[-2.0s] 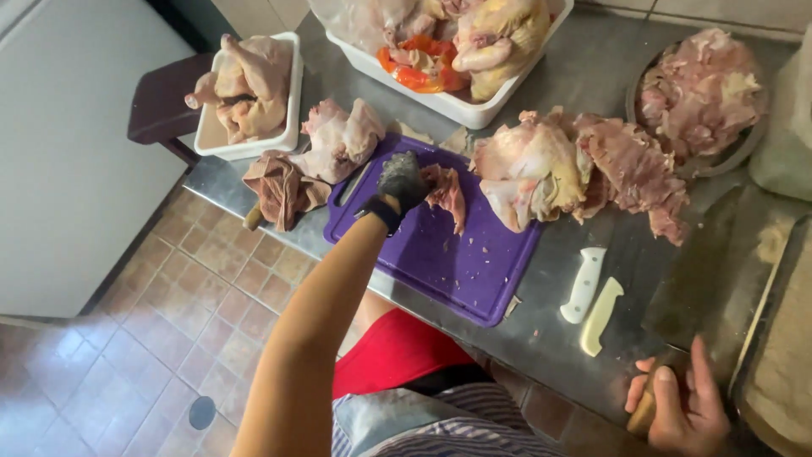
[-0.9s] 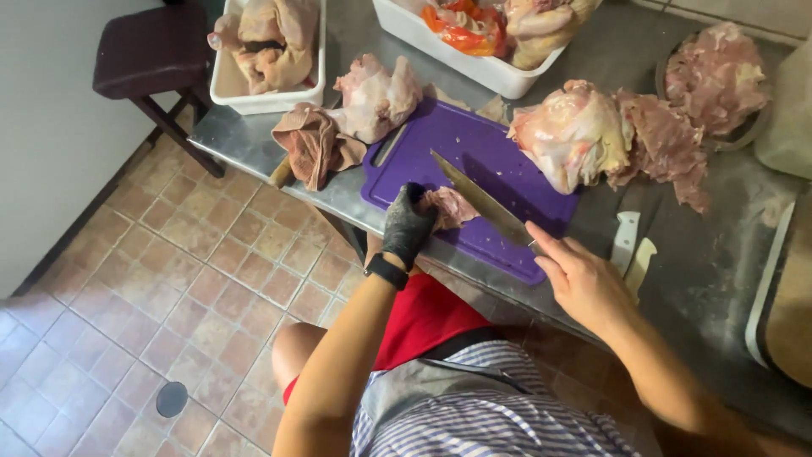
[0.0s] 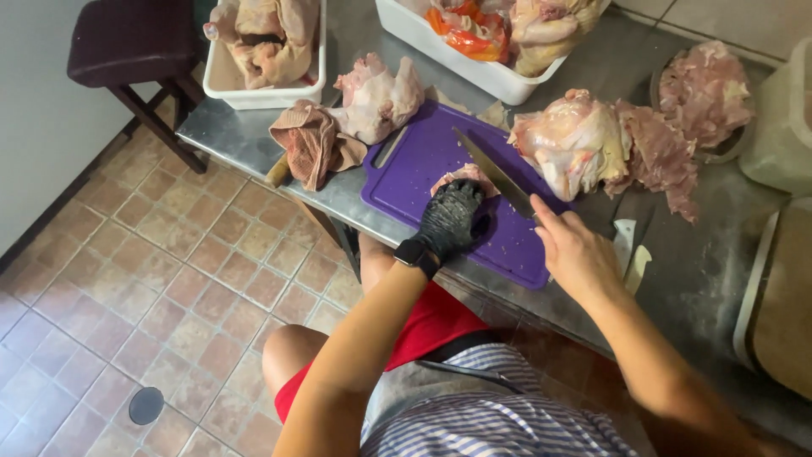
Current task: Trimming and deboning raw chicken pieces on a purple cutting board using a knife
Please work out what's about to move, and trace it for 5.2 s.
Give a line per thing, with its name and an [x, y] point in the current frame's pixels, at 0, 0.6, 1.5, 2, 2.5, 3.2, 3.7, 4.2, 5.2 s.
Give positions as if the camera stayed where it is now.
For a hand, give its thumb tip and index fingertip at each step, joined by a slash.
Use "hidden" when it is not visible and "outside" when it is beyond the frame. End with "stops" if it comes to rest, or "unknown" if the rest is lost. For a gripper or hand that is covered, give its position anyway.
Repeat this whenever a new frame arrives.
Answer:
large wooden-handled knife: [510, 189] [500, 180] [460, 184] [489, 213] [468, 193] [490, 225] [536, 264] [691, 263] [709, 269]
small boneless chicken piece: [467, 180] [466, 184] [480, 188] [483, 187] [484, 187] [482, 186] [469, 187] [467, 184] [686, 123]
left hand: [497, 218]/[489, 188] [490, 228]/[484, 196] [459, 226]/[458, 208] [459, 221]/[454, 205] [462, 219]/[458, 206] [457, 224]/[457, 206] [448, 207]/[442, 193] [466, 175]/[464, 175] [562, 189]/[557, 174]
right hand: [540, 233]/[530, 198] [533, 220]/[520, 187] [490, 228]/[483, 196] [517, 260]/[514, 225] [492, 241]/[488, 207] [521, 277]/[516, 240] [582, 311]/[570, 275] [692, 326]/[712, 292] [700, 333]/[725, 301]

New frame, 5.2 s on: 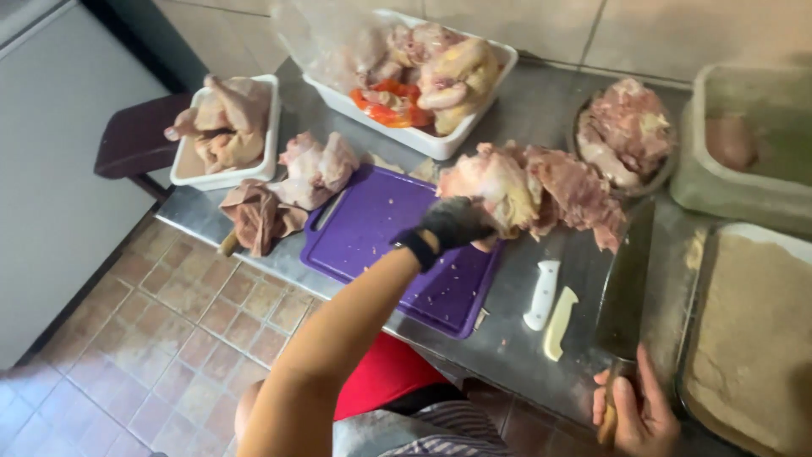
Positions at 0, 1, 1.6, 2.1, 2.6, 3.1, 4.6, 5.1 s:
large wooden-handled knife: [622, 311] [527, 274] [430, 257] [423, 282] [412, 280] [393, 260] [489, 302] [532, 263]
large bone-in chicken breast: [495, 185] [430, 229] [432, 215] [432, 203] [424, 208] [417, 201] [423, 219] [413, 210]
chicken wing: hidden [397, 248] [406, 249] [404, 253] [396, 261] [382, 255] [388, 42] hidden
left hand: [492, 237]/[491, 222] [376, 244]/[383, 230] [397, 253]/[390, 233] [384, 246]/[385, 232] [378, 249]/[382, 242] [360, 249]/[368, 240] [388, 59]/[378, 58] [480, 232]/[472, 222]
right hand: [619, 381]/[640, 345] [544, 337]/[547, 321] [454, 301]/[476, 295] [445, 317]/[468, 313] [432, 319]/[455, 317] [415, 291]/[434, 299] [521, 361]/[527, 343] [542, 311]/[530, 323]

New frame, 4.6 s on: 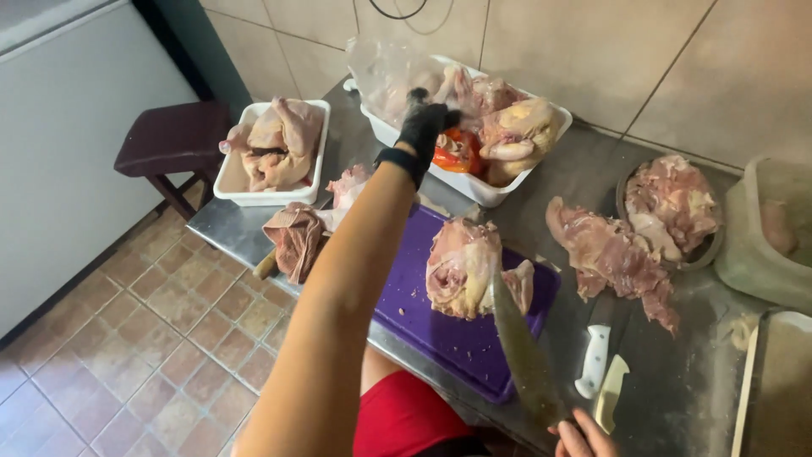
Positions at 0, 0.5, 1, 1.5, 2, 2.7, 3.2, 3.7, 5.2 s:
large wooden-handled knife: [527, 362] [590, 332] [553, 347] [489, 360] [443, 294] [458, 317] [449, 304] [429, 296] [589, 325]
large bone-in chicken breast: [463, 267] [455, 257] [474, 268] [479, 278] [492, 270] [488, 278] [485, 276] [482, 282] [480, 291]
chicken wing: [518, 286] [521, 299] [459, 301] [436, 308] [441, 284] [431, 291] [425, 289] [421, 292] [456, 116]
left hand: [448, 107]/[437, 105] [531, 291]/[521, 279] [480, 330]/[482, 313] [452, 314]/[423, 318] [465, 320]/[436, 303] [441, 316]/[432, 316] [430, 314]/[414, 314] [425, 318]/[406, 306] [503, 296]/[508, 255]
right hand: [560, 431]/[564, 410] [600, 386]/[584, 396] [569, 401]/[559, 418] [515, 418]/[534, 413] [455, 344]/[475, 342] [476, 360]/[493, 356] [470, 337]/[484, 355] [457, 333]/[457, 346] [600, 377]/[579, 386]

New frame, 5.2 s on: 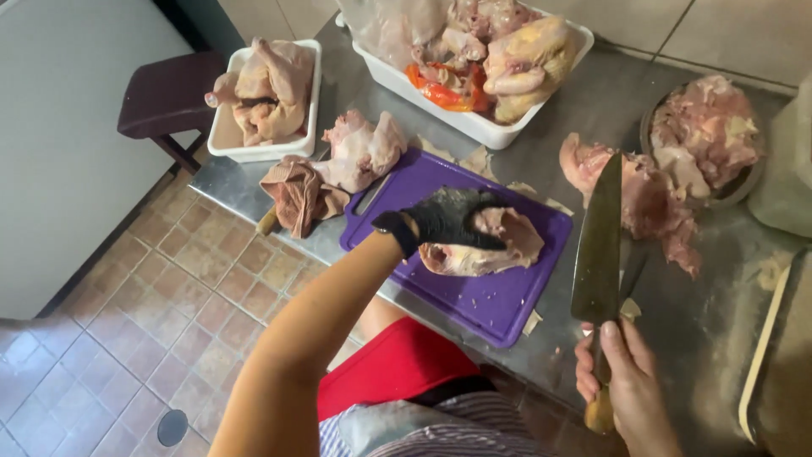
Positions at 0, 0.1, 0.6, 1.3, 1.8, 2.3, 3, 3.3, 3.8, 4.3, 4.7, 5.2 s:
large wooden-handled knife: [596, 273] [590, 277] [543, 317] [502, 332] [445, 299] [472, 299] [586, 364] [581, 360] [582, 316] [564, 284] [551, 218] [551, 238]
large bone-in chicken breast: [482, 241] [484, 237] [474, 240] [487, 235] [488, 237] [485, 237] [502, 240] [512, 241] [502, 214] [519, 240] [521, 248] [531, 222]
left hand: [504, 246]/[512, 203] [503, 234]/[504, 199] [454, 257]/[449, 249] [450, 265]/[450, 269] [442, 282]/[440, 278] [457, 313]/[453, 326] [460, 191]/[459, 199] [481, 182]/[479, 192] [489, 140]/[488, 147] [506, 153]/[511, 162] [522, 154]/[523, 169] [524, 136]/[528, 151]
right hand: [605, 325]/[583, 335] [599, 333]/[578, 341] [559, 369]/[556, 384] [540, 394]/[528, 336] [478, 352]/[466, 304] [544, 374]/[511, 316] [622, 436]/[622, 381] [605, 421]/[611, 369] [592, 378]/[609, 323] [583, 346]/[588, 285] [570, 265]/[564, 222] [567, 271]/[562, 230]

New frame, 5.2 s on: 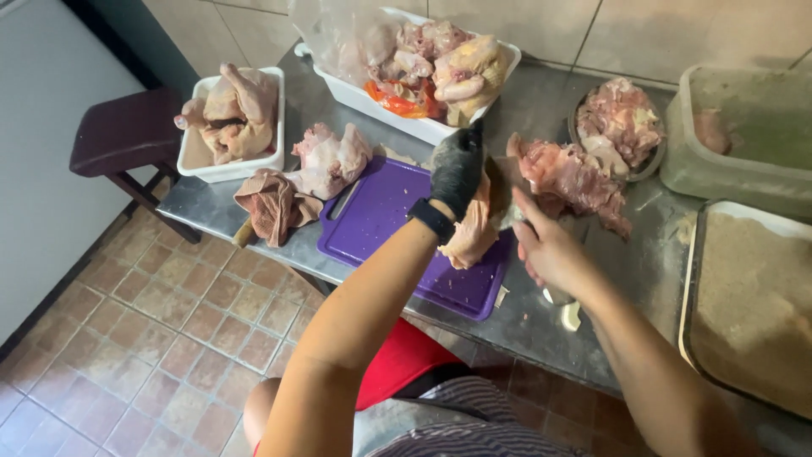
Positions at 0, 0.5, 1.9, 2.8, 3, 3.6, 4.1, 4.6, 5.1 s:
large wooden-handled knife: [505, 203] [508, 218] [538, 220] [481, 269] [451, 254] [509, 289] [528, 280] [502, 230] [504, 301]
large bone-in chicken breast: [488, 203] [492, 199] [479, 196] [471, 201] [467, 202] [466, 203] [485, 203] [483, 217] [468, 212]
flap of chicken skin: [469, 228] [456, 220] [394, 216] [394, 225] [392, 225] [406, 238] [439, 246] [465, 240] [416, 244]
left hand: [473, 127]/[478, 141] [447, 110]/[451, 129] [486, 245]/[451, 204] [447, 257]/[438, 252] [445, 262]/[436, 257] [401, 249]/[399, 231] [438, 203]/[442, 200] [472, 179]/[472, 175] [390, 210]/[390, 204]
right hand: [521, 227]/[513, 196] [540, 249]/[524, 216] [555, 263]/[559, 224] [528, 314]/[506, 287] [505, 294]/[477, 271] [577, 342]/[545, 309] [559, 333]/[554, 286] [535, 254]/[525, 224] [554, 335]/[530, 292]

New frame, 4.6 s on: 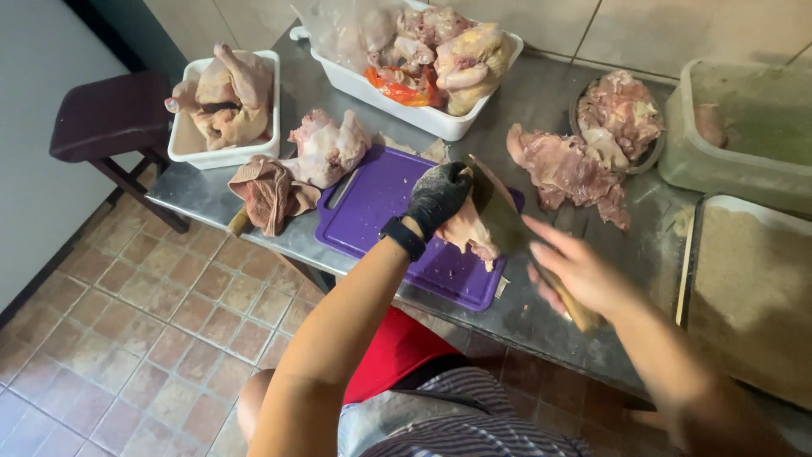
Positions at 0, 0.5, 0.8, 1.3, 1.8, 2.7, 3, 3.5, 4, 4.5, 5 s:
large wooden-handled knife: [505, 222] [506, 294] [540, 273] [503, 268] [456, 257] [451, 253] [485, 264] [517, 272] [478, 236] [463, 223] [475, 262]
large bone-in chicken breast: [482, 209] [468, 204] [467, 207] [462, 209] [465, 203] [472, 205] [475, 197] [475, 186] stops
flap of chicken skin: [464, 232] [415, 236] [401, 241] [404, 243] [416, 248] [419, 251] [421, 248] [413, 242] [399, 238] [437, 244] [399, 243]
left hand: [473, 171]/[472, 166] [389, 201]/[389, 195] [464, 249]/[456, 243] [453, 268]/[444, 263] [427, 276]/[417, 263] [420, 283]/[412, 270] [424, 276]/[415, 261] [396, 250]/[392, 237] [446, 214]/[437, 213] [434, 237]/[421, 219] [450, 250]/[445, 237]
right hand: [537, 247]/[527, 217] [557, 328]/[532, 285] [576, 332]/[568, 277] [585, 321]/[538, 285] [506, 298]/[483, 267] [485, 303]/[473, 267] [526, 322]/[514, 285] [562, 335]/[547, 290] [509, 284]/[499, 245] [496, 273]/[483, 237] [508, 318]/[497, 281]

